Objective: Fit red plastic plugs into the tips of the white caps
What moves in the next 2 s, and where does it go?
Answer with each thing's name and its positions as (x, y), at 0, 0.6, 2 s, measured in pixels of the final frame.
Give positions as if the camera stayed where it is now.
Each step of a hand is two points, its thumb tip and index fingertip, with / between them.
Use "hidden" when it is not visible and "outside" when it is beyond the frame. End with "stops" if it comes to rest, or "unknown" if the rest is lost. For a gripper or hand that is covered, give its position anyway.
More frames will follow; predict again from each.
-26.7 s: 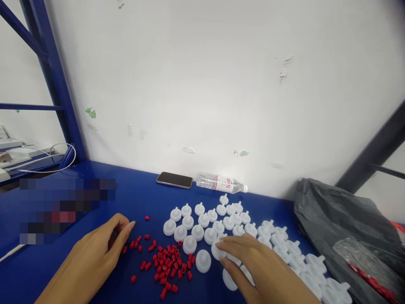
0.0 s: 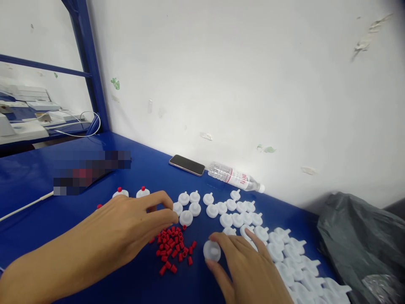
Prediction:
white plastic cap: (212, 251) (197, 250) hidden
left hand: (160, 217)/(175, 230) (175, 245)/(188, 252) unknown
right hand: (217, 252)/(208, 242) (197, 249)/(193, 234) unknown

